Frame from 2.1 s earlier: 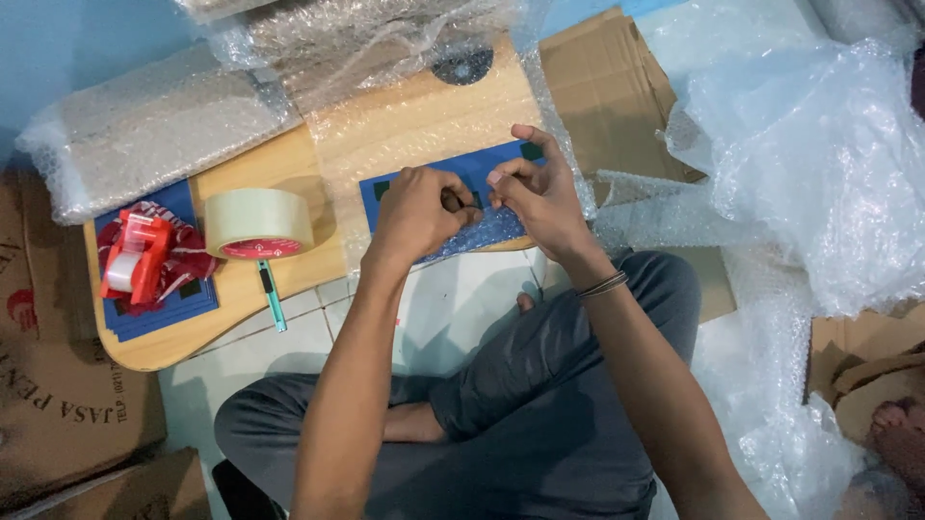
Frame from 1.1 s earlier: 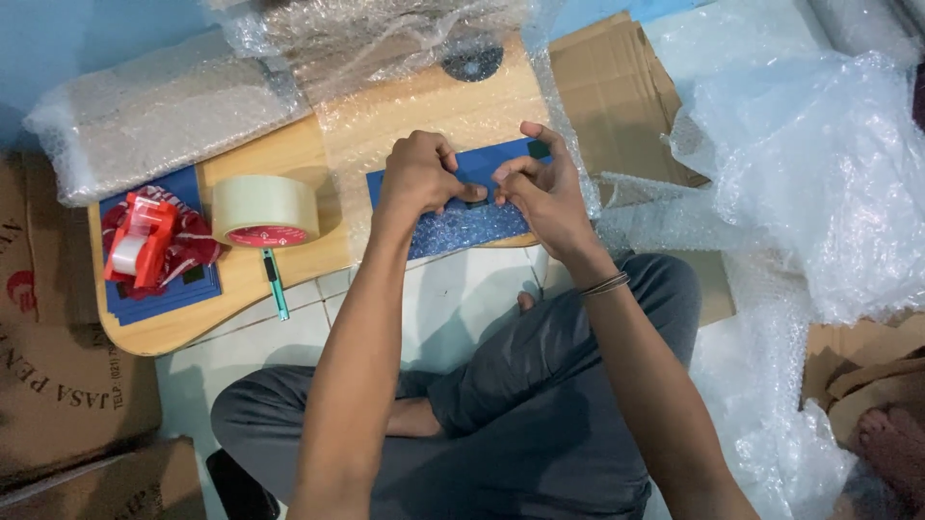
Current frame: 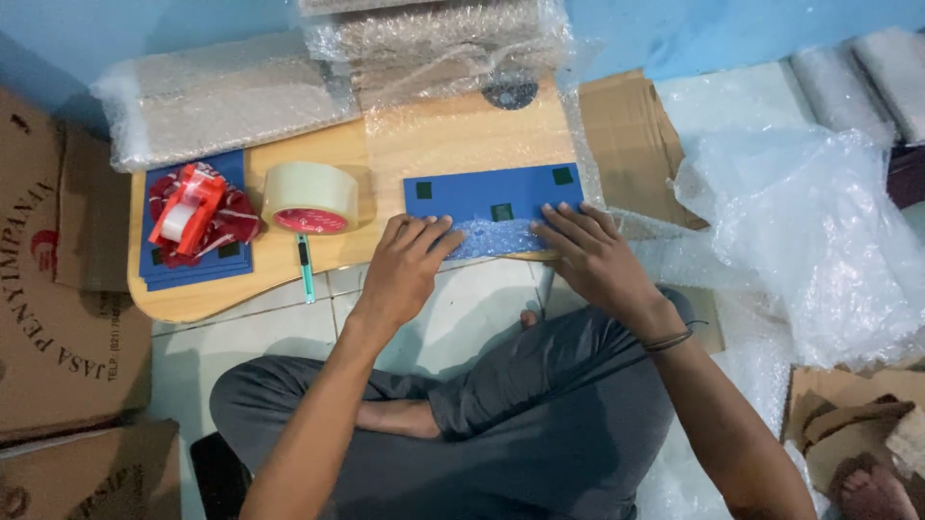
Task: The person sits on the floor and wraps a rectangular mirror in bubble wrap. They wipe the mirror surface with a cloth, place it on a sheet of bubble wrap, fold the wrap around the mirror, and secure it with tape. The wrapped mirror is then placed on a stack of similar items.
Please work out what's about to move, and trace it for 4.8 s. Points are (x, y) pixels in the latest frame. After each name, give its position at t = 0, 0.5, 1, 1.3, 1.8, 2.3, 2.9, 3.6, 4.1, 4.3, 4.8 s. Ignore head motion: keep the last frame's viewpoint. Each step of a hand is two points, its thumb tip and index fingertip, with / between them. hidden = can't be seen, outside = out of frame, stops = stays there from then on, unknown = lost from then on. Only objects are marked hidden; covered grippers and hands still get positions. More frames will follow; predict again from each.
rectangular mirror with blue backing: (494, 209) (502, 216) (503, 227) (504, 216) (497, 174) (491, 174) stops
bubble wrap sheet: (477, 152) (482, 158) (479, 158) (479, 157) (491, 159) (487, 158) (482, 159) (491, 169) (491, 174) (479, 176) (488, 175)
left hand: (436, 251)/(465, 231) (442, 263)/(472, 242) (417, 241)/(447, 224) (420, 231)/(429, 212) (408, 165)/(379, 125) (417, 159)/(396, 131) (411, 165)/(369, 115) (397, 171)/(401, 153) (436, 184)/(403, 173) (421, 183)/(399, 170) (423, 189)/(406, 169)
right hand: (547, 258)/(533, 225) (581, 250)/(554, 226) (610, 236)/(563, 214) (597, 221)/(599, 201) (582, 140)/(588, 173) (571, 143)/(585, 167) (561, 103)/(598, 84) (592, 158)/(586, 144) (569, 169)/(579, 169) (498, 173)/(497, 155) (490, 205)/(488, 189)

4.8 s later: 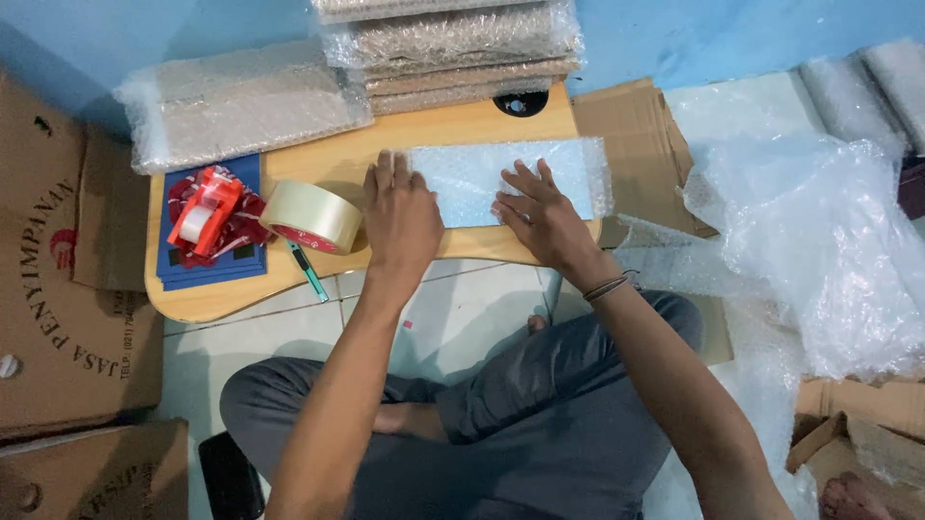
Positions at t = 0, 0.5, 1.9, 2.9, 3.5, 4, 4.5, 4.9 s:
red tape dispenser: (204, 211) (204, 211) (204, 211) (202, 205) (416, 276) (441, 277) (442, 288) (447, 289)
left hand: (431, 194)/(415, 174) (480, 206)/(493, 188) (490, 211)/(490, 191) (240, 236)/(170, 196) (393, 307)/(400, 249) (408, 301)/(428, 253) (414, 314)/(428, 257) (417, 319)/(433, 259)
right hand: (495, 210)/(494, 195) (495, 209)/(495, 197) (493, 236)/(493, 206) (496, 238)/(501, 230) (477, 269)/(469, 225) (476, 302)/(482, 286) (509, 312)/(533, 311) (512, 307)/(534, 309)

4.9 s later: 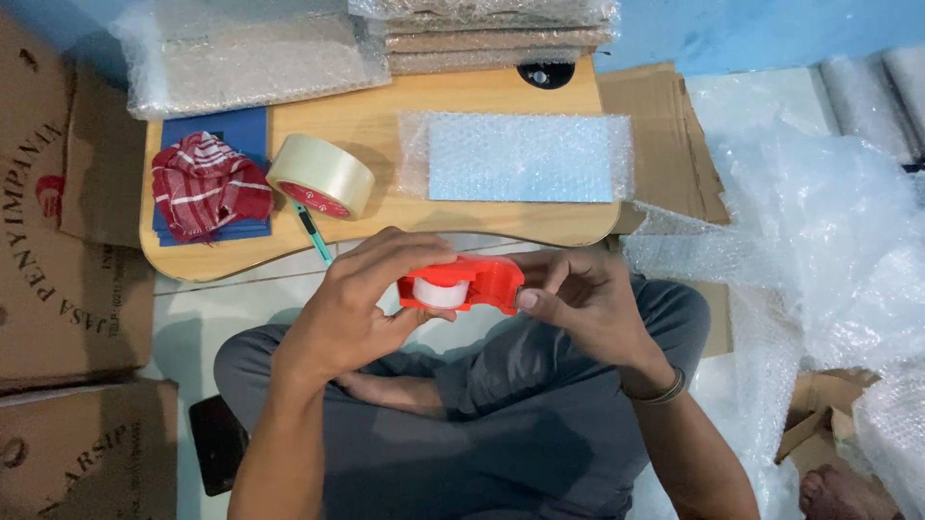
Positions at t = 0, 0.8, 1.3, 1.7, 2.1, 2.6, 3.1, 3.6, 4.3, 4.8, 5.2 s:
red tape dispenser: (460, 285) (471, 293) (464, 309) (315, 282) (187, 227) (204, 213) stops
small piece of clear tape: hidden hidden (527, 317) (522, 306) (514, 280) (536, 237) (525, 237) (509, 175) (519, 178) (512, 179) (512, 175)
left hand: (425, 313)/(447, 252) (440, 321)/(459, 265) (453, 334)/(456, 276) (320, 304)/(301, 263) (213, 246)/(167, 239) (480, 258)/(474, 216) (521, 228)/(521, 230) (501, 175)/(505, 180) (505, 173)/(516, 180) (504, 164)/(510, 174) (500, 169)/(508, 177)
right hand: (526, 306)/(549, 310) (531, 311)/(552, 315) (525, 314)/(535, 319) (532, 321)/(535, 318) (512, 303)/(511, 293) (530, 250)/(529, 240) (521, 248)/(519, 239) (568, 178)/(580, 162) (532, 203)/(526, 176) (518, 186)/(529, 174) (508, 191)/(530, 175)

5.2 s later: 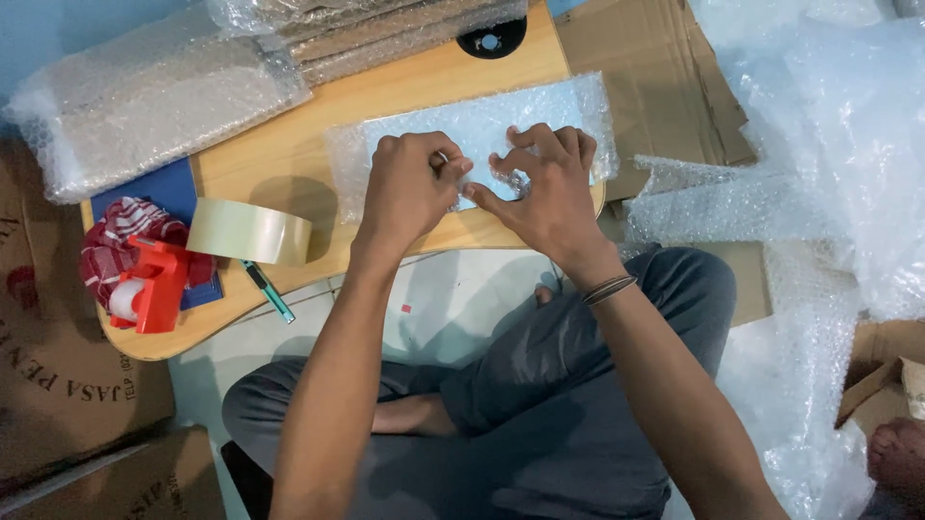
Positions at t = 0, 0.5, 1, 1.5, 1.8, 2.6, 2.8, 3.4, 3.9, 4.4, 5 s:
small piece of clear tape: (465, 170) (454, 158) (427, 133) (445, 142) (455, 152) (454, 151) (451, 156) (450, 164) (454, 162) (463, 168) (464, 173)
left hand: (451, 167)/(461, 173) (455, 161)/(450, 166) (425, 128)/(426, 136) (436, 140)/(437, 148) (440, 149)/(444, 150) (440, 169)/(442, 161) (438, 170)/(440, 161) (436, 167)/(441, 160) (437, 167)/(441, 146) (442, 170)/(453, 167) (435, 191)/(459, 176)
right hand: (466, 188)/(490, 163) (471, 177)/(491, 171) (479, 167)/(490, 175) (463, 145)/(468, 169) (469, 157)/(474, 186) (464, 138)/(465, 179) (468, 149)/(469, 185) (471, 170)/(484, 194) (468, 159)/(491, 187) (478, 169)/(509, 209) (470, 174)/(512, 221)

